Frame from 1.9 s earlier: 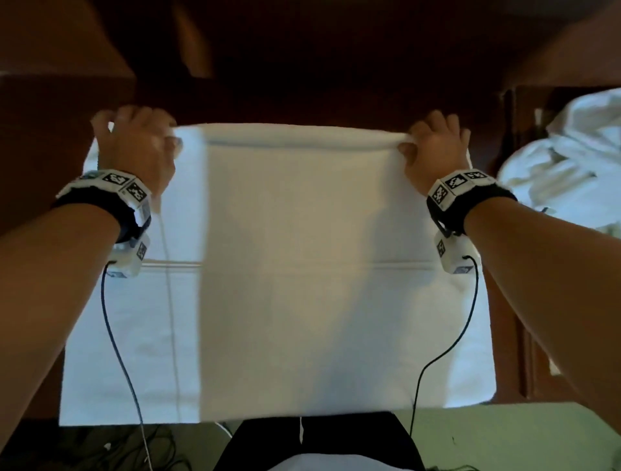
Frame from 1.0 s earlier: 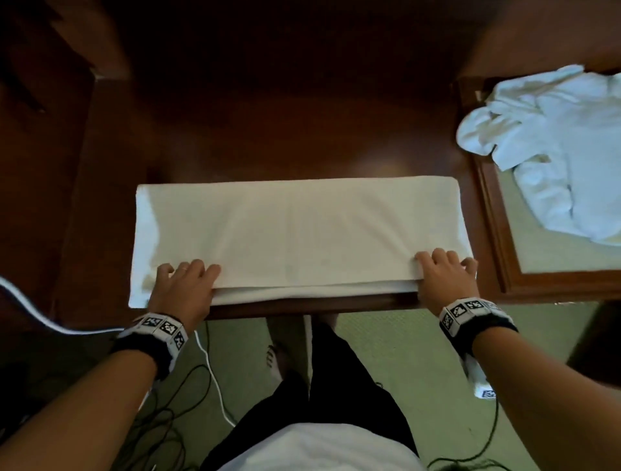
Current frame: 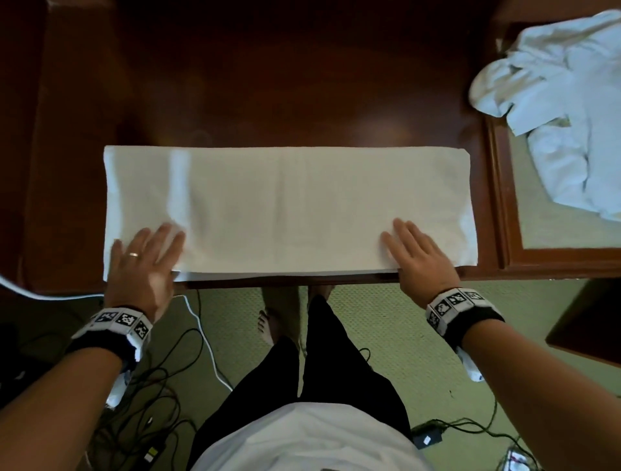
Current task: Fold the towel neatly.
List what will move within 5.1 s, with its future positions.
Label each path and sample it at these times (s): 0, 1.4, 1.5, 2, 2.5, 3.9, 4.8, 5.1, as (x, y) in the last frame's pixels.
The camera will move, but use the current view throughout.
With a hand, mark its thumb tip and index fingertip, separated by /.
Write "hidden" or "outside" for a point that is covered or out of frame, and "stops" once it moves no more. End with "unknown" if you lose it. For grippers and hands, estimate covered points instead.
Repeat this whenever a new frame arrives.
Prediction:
white hotel towel with gold lettering: (289, 212) (278, 214) (278, 214) (273, 214) (300, 206) (372, 156) (360, 180) (366, 173)
left hand: (166, 277)/(177, 234) (268, 238)/(245, 202) (268, 238)/(245, 202) (268, 237)/(246, 201) (292, 206)/(269, 175) (289, 192)/(303, 178) (264, 227)/(278, 215) (333, 200)/(333, 177)
right hand: (415, 268)/(391, 237) (398, 212)/(413, 183) (364, 206)/(372, 173) (458, 220)/(468, 209) (461, 175)/(470, 174) (384, 236)/(386, 220) (360, 287)/(359, 268) (366, 209)/(376, 199)

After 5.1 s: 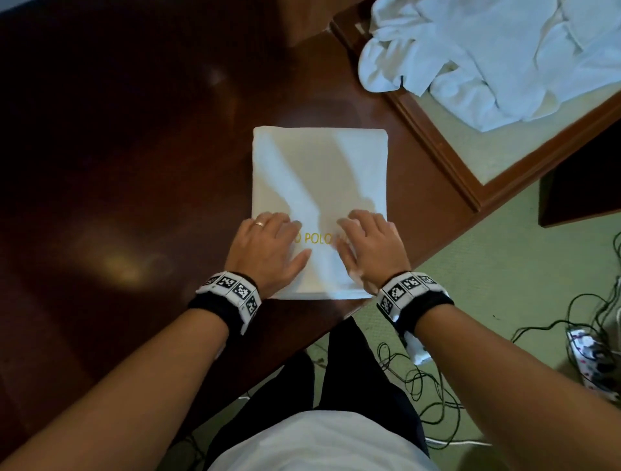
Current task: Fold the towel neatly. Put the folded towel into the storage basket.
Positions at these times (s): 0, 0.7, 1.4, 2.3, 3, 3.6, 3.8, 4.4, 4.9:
white hotel towel with gold lettering: (320, 209) (322, 213) (319, 223) (586, 89) outside outside outside outside outside
left hand: (307, 253)/(295, 230) (309, 196)/(298, 161) (299, 259)/(275, 254) (606, 76)/(533, 56) outside outside outside outside outside
right hand: (339, 242)/(343, 226) (336, 193)/(341, 161) (352, 245)/(368, 246) outside outside outside outside outside outside

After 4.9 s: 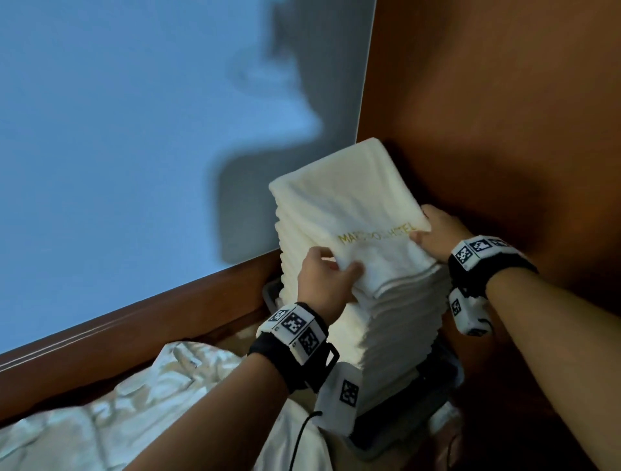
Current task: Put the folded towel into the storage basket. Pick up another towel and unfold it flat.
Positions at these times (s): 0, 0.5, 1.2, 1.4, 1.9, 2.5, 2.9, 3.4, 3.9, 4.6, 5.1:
white hotel towel with gold lettering: (357, 216) (359, 217) (339, 205) stops
white hotel towel with gold lettering: (68, 437) (68, 437) (68, 437) (68, 437) (68, 437) (68, 437) outside outside outside outside outside
left hand: (358, 261)/(333, 255) (338, 220)/(322, 187) (325, 230)/(313, 210) (253, 274)/(244, 263) outside outside outside outside unknown
right hand: (413, 235)/(418, 219) (359, 241)/(373, 219) (354, 257)/(377, 227) (365, 257)/(390, 263) outside outside outside outside unknown

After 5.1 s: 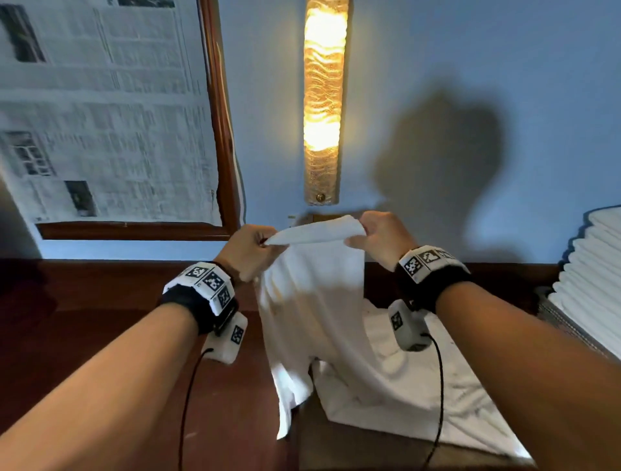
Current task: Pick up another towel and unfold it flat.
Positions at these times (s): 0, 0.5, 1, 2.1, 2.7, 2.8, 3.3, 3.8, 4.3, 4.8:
white hotel towel with gold lettering: (315, 311) (307, 306) (291, 305) (307, 313) (314, 314) (307, 322) (282, 316) (209, 344) (148, 390) (141, 419)
left hand: (290, 240)/(267, 254) (282, 190)/(274, 212) (240, 181)/(251, 188) (232, 200)/(245, 214) (210, 187)/(227, 205) (228, 195)/(239, 220) (215, 164)/(230, 198) (1, 213)/outside outside outside
right hand: (346, 241)/(361, 239) (298, 209)/(310, 216) (362, 237)/(354, 233) (265, 207)/(269, 223) (367, 300)/(357, 310) (356, 270)/(341, 260) (288, 252)/(299, 265) (173, 247)/(144, 251) outside (98, 357)/(111, 362)

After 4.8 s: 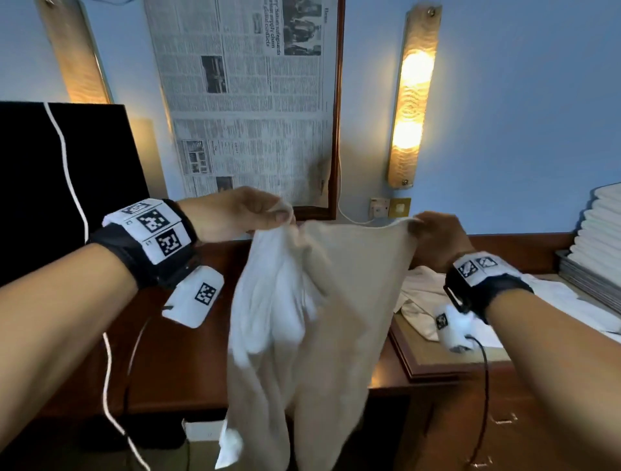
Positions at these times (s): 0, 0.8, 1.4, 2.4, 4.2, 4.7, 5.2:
white hotel towel with gold lettering: (306, 335) (322, 224) (305, 221) (348, 302) (282, 318) (283, 330) (289, 324)
left hand: (299, 217)/(298, 229) (294, 50)/(302, 57) (304, 56)/(293, 60) (330, 179)/(339, 181) (249, 191)/(236, 208) (261, 197)/(250, 213) (307, 221)/(302, 233)
right hand: (407, 230)/(406, 235) (316, 34)/(312, 45) (305, 38)/(293, 58) (338, 196)/(344, 205) (336, 348)/(346, 363) (416, 395)/(416, 398) (305, 227)/(307, 237)

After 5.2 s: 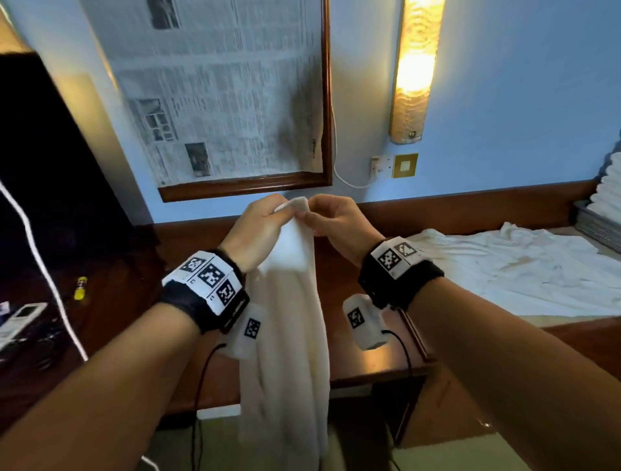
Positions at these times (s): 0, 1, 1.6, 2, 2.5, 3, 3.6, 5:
white hotel towel with gold lettering: (286, 340) (321, 259) (318, 271) (327, 262) (357, 255) (387, 269) (356, 311) (275, 441)
left hand: (300, 201)/(293, 218) (258, 163)/(264, 171) (301, 210)/(306, 206) (319, 211)/(304, 208) (319, 219)/(320, 218) (324, 206)/(328, 218) (311, 222)/(315, 220) (78, 381)/(79, 385)
right hand: (297, 210)/(300, 221) (337, 86)/(321, 84) (295, 92)/(285, 99) (305, 79)/(294, 86) (364, 81)/(350, 82) (402, 112)/(393, 111) (348, 186)/(339, 188) (455, 341)/(451, 336)

